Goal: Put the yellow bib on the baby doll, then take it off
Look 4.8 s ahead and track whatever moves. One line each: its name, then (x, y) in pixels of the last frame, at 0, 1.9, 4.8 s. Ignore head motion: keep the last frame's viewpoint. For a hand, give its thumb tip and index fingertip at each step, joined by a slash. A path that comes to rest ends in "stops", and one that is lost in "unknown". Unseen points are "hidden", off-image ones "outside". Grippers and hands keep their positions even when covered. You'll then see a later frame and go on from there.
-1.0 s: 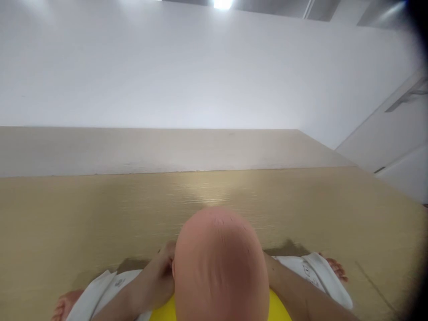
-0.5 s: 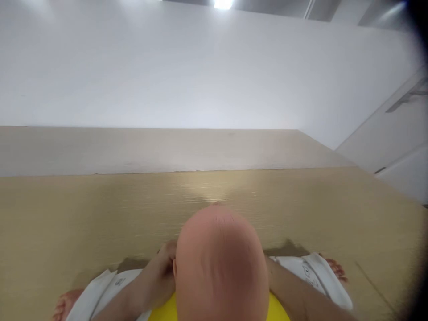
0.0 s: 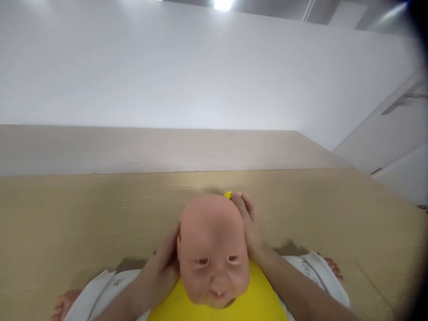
baby doll in white pajamas: (213, 263) (196, 217) (204, 315)
yellow bib with orange pocket: (231, 311) (188, 308) (354, 235)
left hand: (185, 248)/(186, 219) (163, 265)/(158, 241) unknown
right hand: (234, 194)/(232, 206) (191, 273)/(179, 282) (237, 264)/(216, 241)

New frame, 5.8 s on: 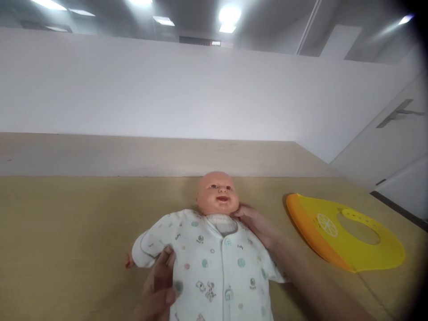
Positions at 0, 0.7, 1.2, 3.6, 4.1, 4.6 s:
baby doll in white pajamas: (217, 263) (212, 226) (206, 199) (204, 205) (205, 206) (205, 208)
left hand: (171, 285)/(171, 249) (186, 208)/(177, 192) (191, 173)/(182, 161) (189, 179)/(186, 179) stops
right hand: (233, 216)/(227, 212) (227, 170)/(226, 169) (221, 149)/(223, 149) unknown

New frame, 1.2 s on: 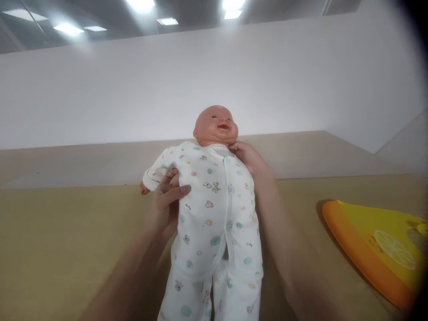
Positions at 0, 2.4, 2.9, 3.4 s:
left hand: (190, 187)/(179, 170) (194, 186)/(191, 186) stops

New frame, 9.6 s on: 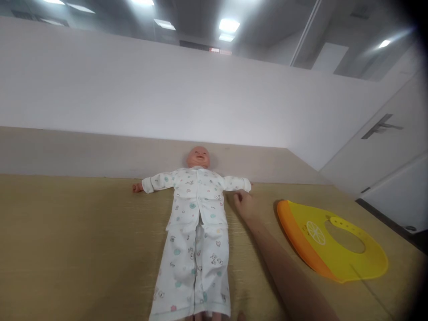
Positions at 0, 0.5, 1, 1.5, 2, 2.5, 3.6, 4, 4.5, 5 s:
right hand: (237, 195)/(235, 196) (237, 195)/(235, 195) (237, 195)/(234, 196) (237, 195)/(234, 195) (237, 195)/(234, 196) (236, 194)/(233, 195) (228, 196)/(227, 195) stops

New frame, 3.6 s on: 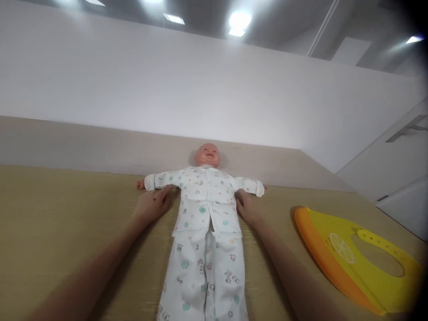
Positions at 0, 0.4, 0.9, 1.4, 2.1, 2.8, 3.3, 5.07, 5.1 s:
left hand: (168, 196)/(171, 187) (167, 196)/(170, 187) (167, 196)/(170, 187) (167, 195)/(169, 187) (167, 195)/(169, 188) (167, 195)/(169, 188) (166, 197)/(165, 200) (167, 201)/(168, 202) (167, 201)/(168, 203)
right hand: (238, 199)/(237, 197) (241, 198)/(239, 196) (242, 197)/(240, 198) (241, 198)/(240, 199) (241, 198)/(240, 198) (241, 198)/(240, 199) (246, 198)/(246, 202) (383, 262)/(384, 262) (382, 259)/(384, 258)

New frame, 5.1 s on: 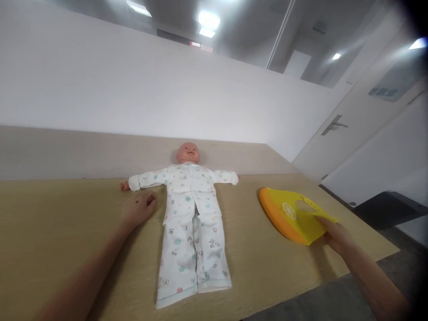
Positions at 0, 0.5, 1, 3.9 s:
yellow bib with orange pocket: (294, 215) (280, 192) (212, 180) (190, 185)
right hand: (315, 216)/(316, 215) (294, 169)/(289, 170) (240, 143)/(221, 134) (197, 154)/(195, 154)

